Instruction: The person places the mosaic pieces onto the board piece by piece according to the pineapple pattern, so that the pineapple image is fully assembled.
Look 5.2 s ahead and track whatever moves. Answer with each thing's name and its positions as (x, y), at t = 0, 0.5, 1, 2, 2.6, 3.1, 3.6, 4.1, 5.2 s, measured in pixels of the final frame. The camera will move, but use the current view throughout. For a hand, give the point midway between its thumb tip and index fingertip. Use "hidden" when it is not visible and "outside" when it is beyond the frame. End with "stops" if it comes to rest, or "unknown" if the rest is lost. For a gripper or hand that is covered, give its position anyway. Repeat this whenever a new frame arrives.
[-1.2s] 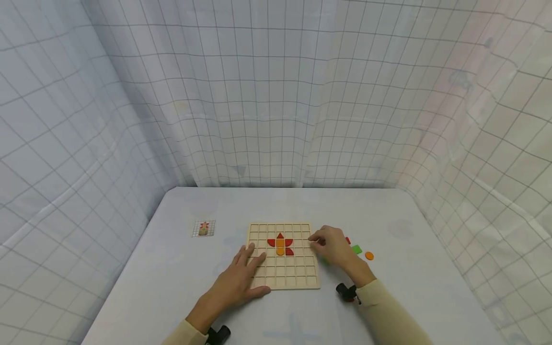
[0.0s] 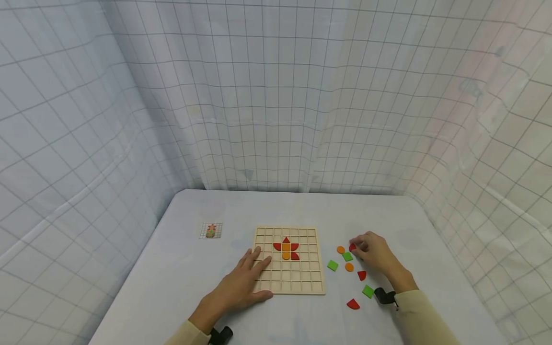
red quarter-circle mosaic piece: (353, 247) (350, 245) (344, 241) (306, 247) (283, 251) (278, 254) stops
right hand: (342, 248) (338, 249) (333, 245) (293, 249) (273, 249) (269, 250) (267, 253) (269, 253) (315, 257)

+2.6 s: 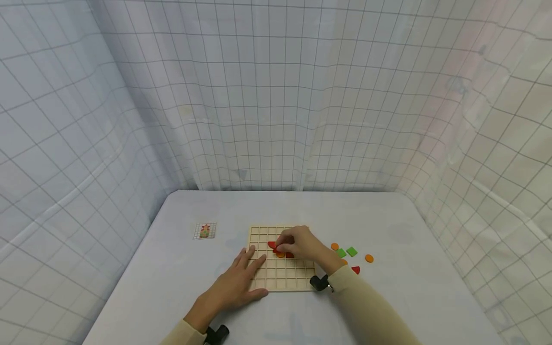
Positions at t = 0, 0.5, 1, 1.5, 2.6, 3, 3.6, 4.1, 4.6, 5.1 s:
green square mosaic piece: (327, 263) (327, 263) (327, 263) (327, 263) (327, 263) (328, 262) (328, 262) (325, 259) (316, 258) (299, 260)
right hand: (267, 248) (263, 249) (262, 252) (263, 252) (309, 255) (314, 263) (316, 263) (314, 261) (305, 260) (288, 261)

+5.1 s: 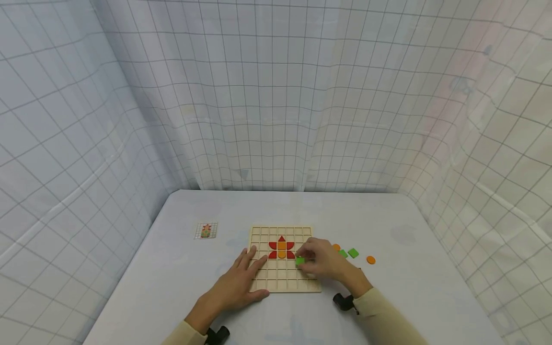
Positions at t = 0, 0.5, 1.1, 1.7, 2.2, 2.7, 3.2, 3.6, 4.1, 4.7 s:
green square mosaic piece: (300, 261) (288, 264) (284, 264) stops
right hand: (289, 262) (278, 266) (274, 267) (271, 266) (279, 263) (300, 256) (319, 246) (325, 249) stops

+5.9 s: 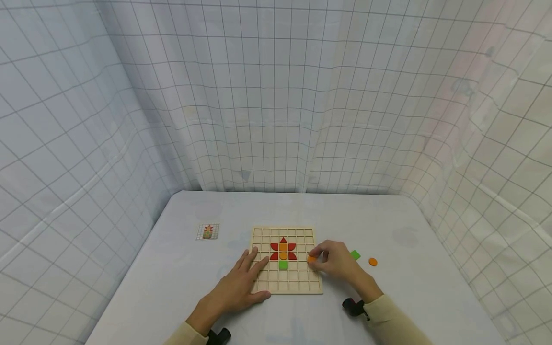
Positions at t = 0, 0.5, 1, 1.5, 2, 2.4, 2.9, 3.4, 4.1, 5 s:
orange round mosaic piece: (311, 260) (300, 265) (294, 265) stops
orange round mosaic piece: (347, 267) (347, 267) (347, 267) (347, 267) (347, 267) (347, 267) (347, 267) (347, 267) (346, 267) (335, 264)
right hand: (300, 260) (289, 266) (284, 267) (283, 267) (294, 264) (307, 264) (326, 266) (336, 269) (335, 269) (324, 265)

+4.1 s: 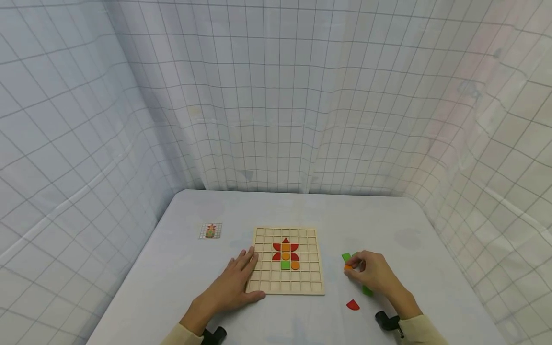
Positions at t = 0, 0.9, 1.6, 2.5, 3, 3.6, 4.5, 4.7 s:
orange round mosaic piece: (348, 268) (337, 265) (313, 265) (284, 264) (278, 265) stops
right hand: (337, 270) (327, 266) (303, 267) (274, 266) (269, 268) (268, 266) (303, 262) (317, 262)

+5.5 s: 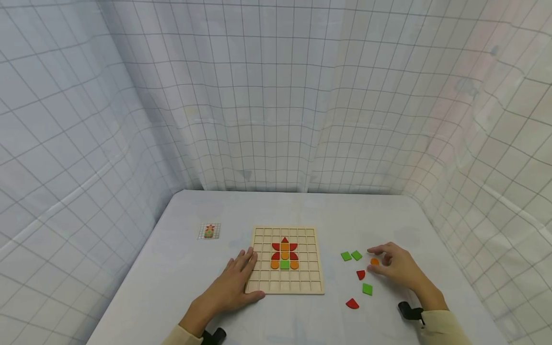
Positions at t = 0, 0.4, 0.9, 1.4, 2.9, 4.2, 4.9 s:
orange round mosaic piece: (374, 262) (375, 262) (374, 262) (374, 261) (331, 265) (290, 277) (284, 276)
right hand: (358, 261) (362, 263) (362, 263) (362, 262) (320, 266) (279, 279) (273, 277)

